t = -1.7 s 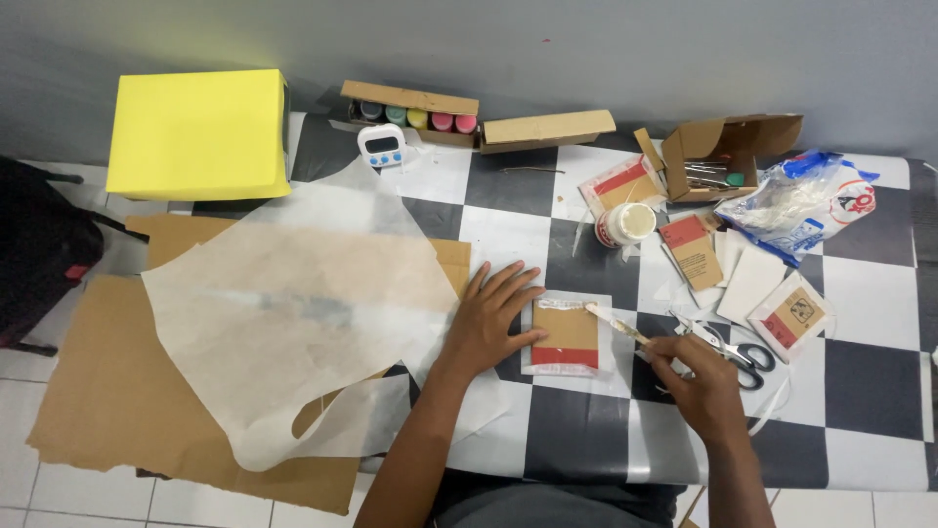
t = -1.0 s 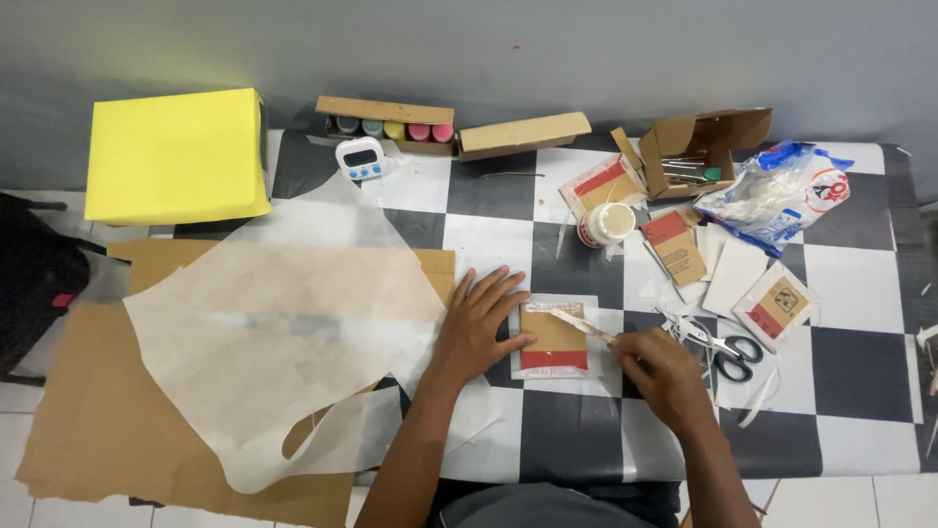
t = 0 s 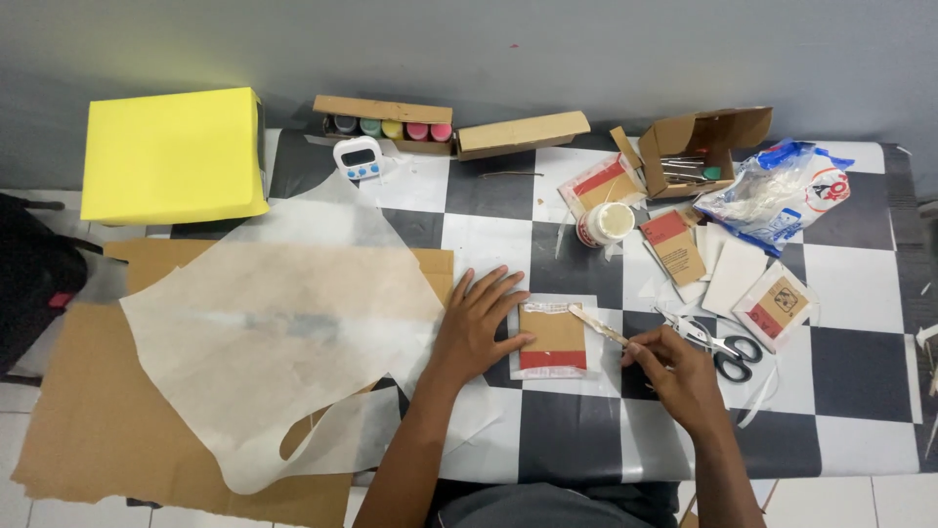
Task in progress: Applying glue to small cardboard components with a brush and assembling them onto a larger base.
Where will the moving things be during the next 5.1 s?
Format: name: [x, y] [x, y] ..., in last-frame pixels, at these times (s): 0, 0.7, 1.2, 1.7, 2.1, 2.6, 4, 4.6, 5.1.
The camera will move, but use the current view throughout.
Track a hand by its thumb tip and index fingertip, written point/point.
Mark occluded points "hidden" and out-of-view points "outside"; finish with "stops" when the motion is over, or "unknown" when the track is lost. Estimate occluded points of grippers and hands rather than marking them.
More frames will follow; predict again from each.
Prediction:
flat glue spreader stick: [601, 327] [607, 325] [617, 317] [640, 226] [640, 217] stops
left hand: [535, 339]/[528, 295] [533, 337]/[527, 294] [534, 337]/[528, 293] [538, 337]/[530, 291] [522, 311]/[526, 286] [521, 306]/[519, 308] [550, 335]/[551, 315] stops
right hand: [631, 347]/[628, 346] [639, 346]/[635, 341] [653, 335]/[649, 328] [659, 223]/[659, 219] [638, 246]/[646, 238] [573, 341]/[561, 295] [567, 343]/[564, 317] [572, 340]/[569, 312] [572, 339]/[573, 321]

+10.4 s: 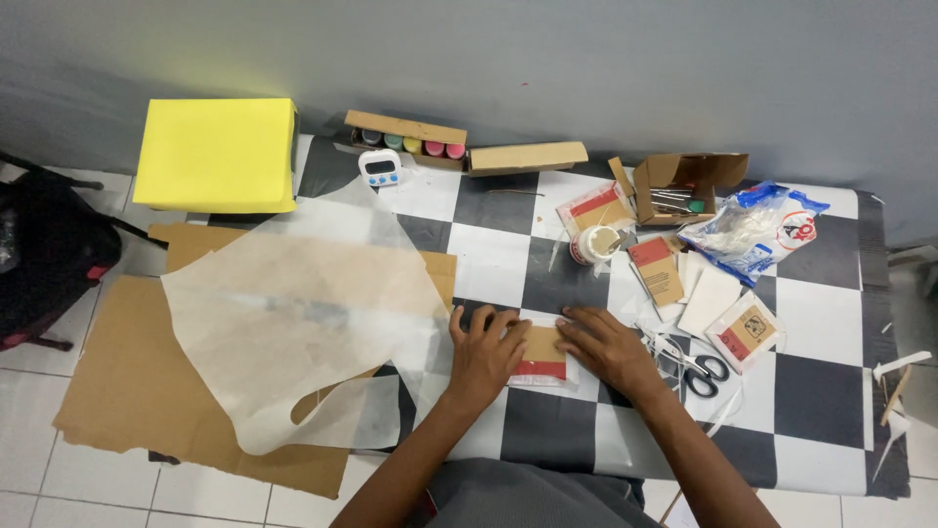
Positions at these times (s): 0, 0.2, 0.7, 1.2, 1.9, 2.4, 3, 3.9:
right hand: [563, 343]/[560, 328] [561, 344]/[561, 329] [544, 342]/[547, 322] [544, 340]/[544, 327] [548, 343]/[531, 323] [549, 346]/[536, 329] [553, 343]/[560, 323] [554, 349]/[563, 326]

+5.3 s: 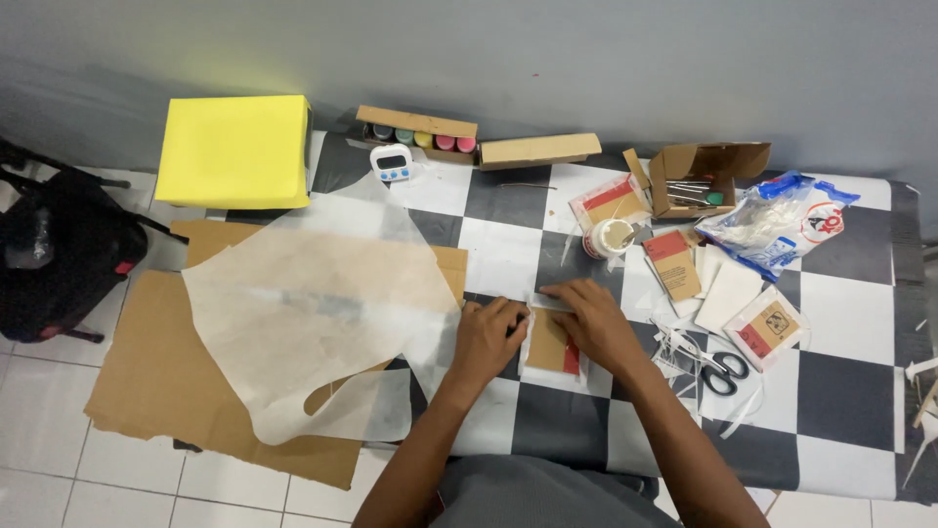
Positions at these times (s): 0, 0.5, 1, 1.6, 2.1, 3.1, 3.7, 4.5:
left hand: [525, 322]/[527, 315] [523, 323]/[525, 315] [524, 319]/[527, 313] [527, 321]/[535, 297] [528, 320]/[532, 310] [521, 319]/[520, 316] stops
right hand: [558, 315]/[544, 295] [593, 323]/[594, 297] [583, 322]/[579, 298] [548, 328]/[544, 311] [545, 327]/[540, 319] [529, 328]/[530, 320] [518, 323]/[528, 317] [525, 320]/[529, 318]

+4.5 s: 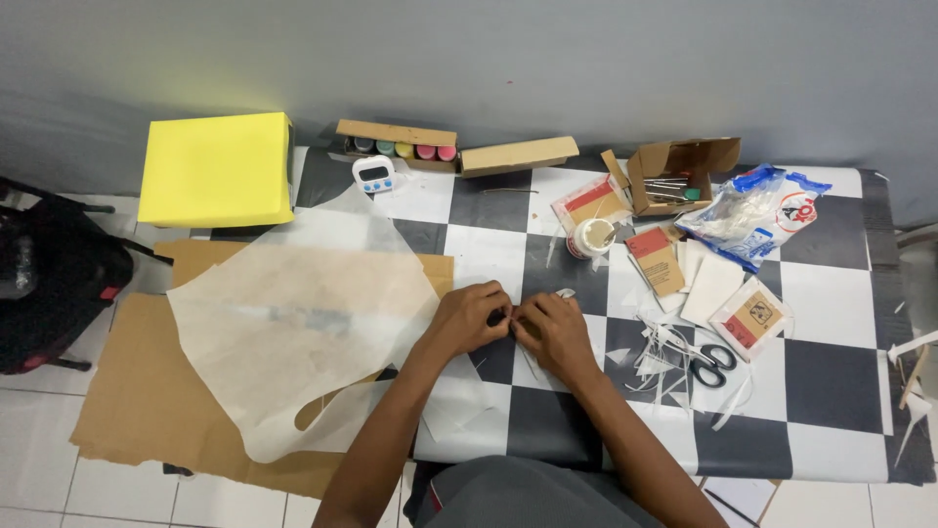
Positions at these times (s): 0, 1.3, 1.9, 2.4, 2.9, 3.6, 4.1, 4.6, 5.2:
black-handled scissors: [699, 358] [693, 357] [704, 378] [574, 344] [550, 334] [545, 332] [543, 333] [540, 333] [635, 347]
left hand: [510, 318]/[503, 317] [508, 318]/[506, 318] [505, 320]/[505, 320] [508, 319]/[506, 320] [506, 318]/[507, 316] [505, 321]/[505, 318] [504, 320]/[505, 317] [500, 310]/[501, 308] [441, 280]/[431, 298]
right hand: [512, 321]/[517, 318] [698, 373]/[695, 351] [716, 396]/[710, 363] [594, 372]/[578, 344] [565, 361]/[550, 334] [562, 350]/[547, 331] [564, 350]/[547, 334] [563, 350]/[549, 337] [633, 366]/[642, 332]

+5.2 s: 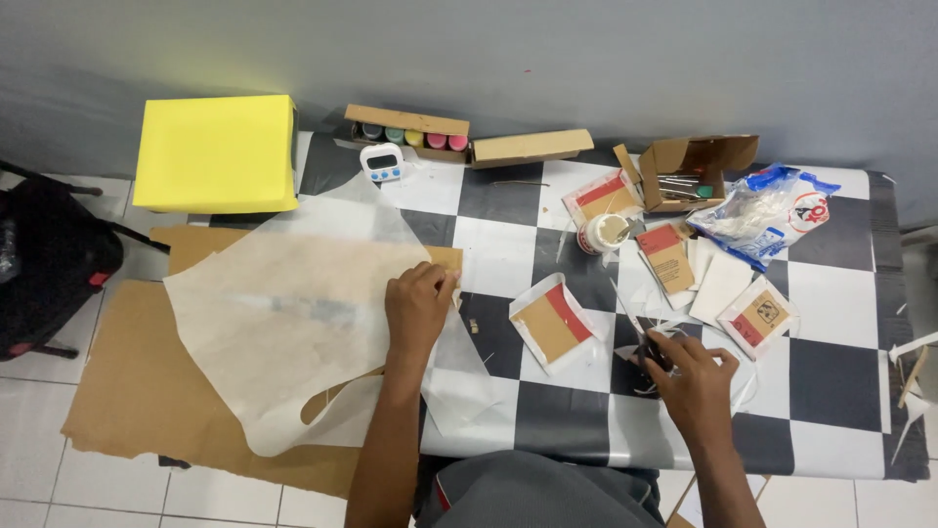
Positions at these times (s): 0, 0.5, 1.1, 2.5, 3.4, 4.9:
left hand: [453, 273]/[443, 292] [537, 308]/[514, 272] [544, 328]/[517, 303] [528, 310]/[523, 299] [530, 311]/[530, 301] [521, 294]/[523, 288]
right hand: [644, 364]/[654, 330] [659, 377]/[673, 346] [552, 335]/[563, 289] [552, 311]/[542, 289] [538, 304]/[535, 293] [534, 293]/[536, 292]

